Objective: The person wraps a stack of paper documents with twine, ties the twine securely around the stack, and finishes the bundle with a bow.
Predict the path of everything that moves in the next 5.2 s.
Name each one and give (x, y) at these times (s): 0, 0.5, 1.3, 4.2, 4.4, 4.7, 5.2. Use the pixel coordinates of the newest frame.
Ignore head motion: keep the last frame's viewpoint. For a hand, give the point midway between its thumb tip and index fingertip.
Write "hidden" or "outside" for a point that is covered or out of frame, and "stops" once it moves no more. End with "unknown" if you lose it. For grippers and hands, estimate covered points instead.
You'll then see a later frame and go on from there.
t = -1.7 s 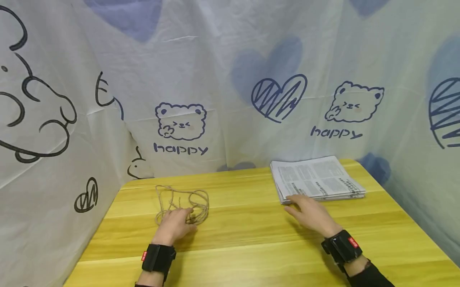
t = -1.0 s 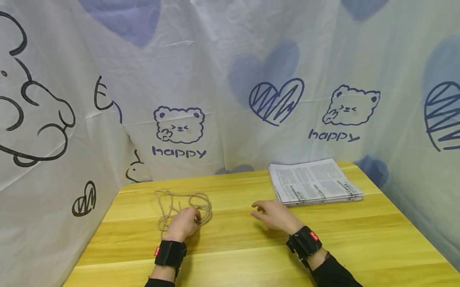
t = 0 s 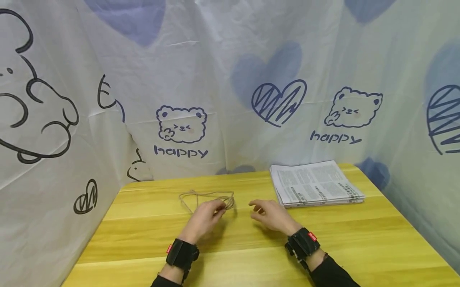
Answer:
brown twine: (210, 201) (228, 204) (246, 211) (242, 229) (246, 237) (245, 235) (254, 223)
left hand: (226, 207) (235, 208) (201, 189) (182, 219) (188, 220) (185, 220) (183, 221)
right hand: (247, 205) (242, 206) (273, 181) (331, 208) (310, 215) (328, 213) (348, 213)

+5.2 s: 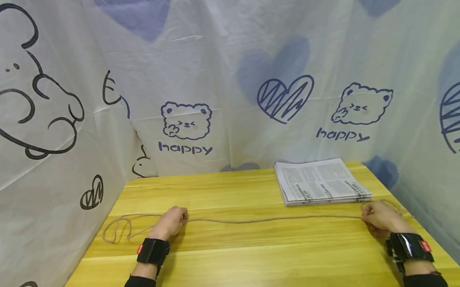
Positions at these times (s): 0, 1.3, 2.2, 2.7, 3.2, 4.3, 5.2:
stack of printed papers: (322, 183) (318, 183) (316, 182) (316, 182) (316, 181) (314, 182) (298, 170)
left hand: (188, 217) (214, 211) (213, 211) (214, 209) (213, 209) (218, 209) (237, 192)
right hand: (355, 212) (342, 188) (340, 194) (339, 190) (340, 187) (335, 181) (324, 169)

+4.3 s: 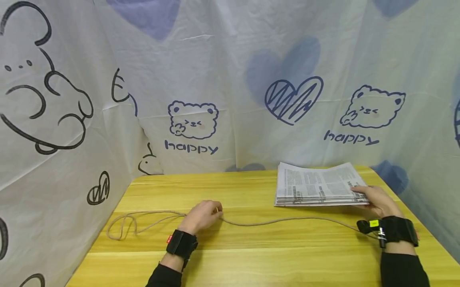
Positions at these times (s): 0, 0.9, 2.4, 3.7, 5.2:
brown twine: (259, 224) (259, 224) (259, 224) (259, 224) (190, 213)
stack of printed papers: (321, 185) (304, 172) (271, 190) (266, 220) (266, 221)
left hand: (222, 209) (242, 193) (240, 191) (244, 212) (228, 214)
right hand: (342, 184) (332, 172) (296, 174) (276, 197) (286, 207)

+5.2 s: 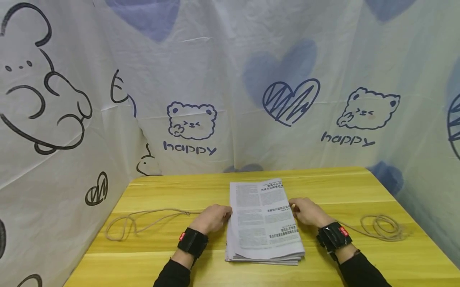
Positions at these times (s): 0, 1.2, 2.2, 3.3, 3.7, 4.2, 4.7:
brown twine: (188, 214) (225, 219) (225, 209) (233, 179) (229, 200) (236, 186) (257, 183)
left hand: (226, 214) (214, 216) (226, 188) (246, 183) (237, 175) (241, 159) (253, 157)
right hand: (284, 207) (296, 210) (288, 189) (263, 194) (267, 181) (266, 173) (250, 168)

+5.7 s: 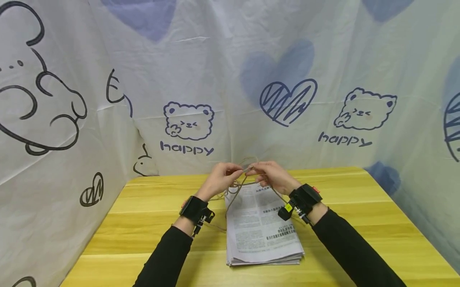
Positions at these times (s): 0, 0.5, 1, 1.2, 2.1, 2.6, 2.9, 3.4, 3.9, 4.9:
brown twine: (243, 182) (245, 187) (248, 189) (248, 189) (252, 191) (253, 194) (252, 196) (252, 207) stops
left hand: (242, 171) (239, 191) (242, 179) (242, 179) (210, 184) (187, 179) (166, 171) (162, 188) (186, 196) (186, 198)
right hand: (248, 165) (250, 167) (256, 165) (256, 165) (315, 154) (345, 149) (352, 154) (339, 166) (319, 169) (279, 202)

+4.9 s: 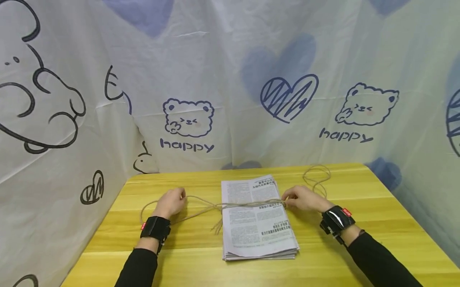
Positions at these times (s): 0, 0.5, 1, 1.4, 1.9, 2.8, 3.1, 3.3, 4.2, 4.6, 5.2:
left hand: (187, 196) (157, 200) (222, 203) (229, 199) (221, 200) (225, 197) (228, 200) (230, 203) (234, 196) (230, 195) (239, 217)
right hand: (280, 199) (279, 200) (278, 203) (282, 203) (287, 199) (282, 185) (276, 183) (274, 191) (273, 199) (277, 202) (270, 197)

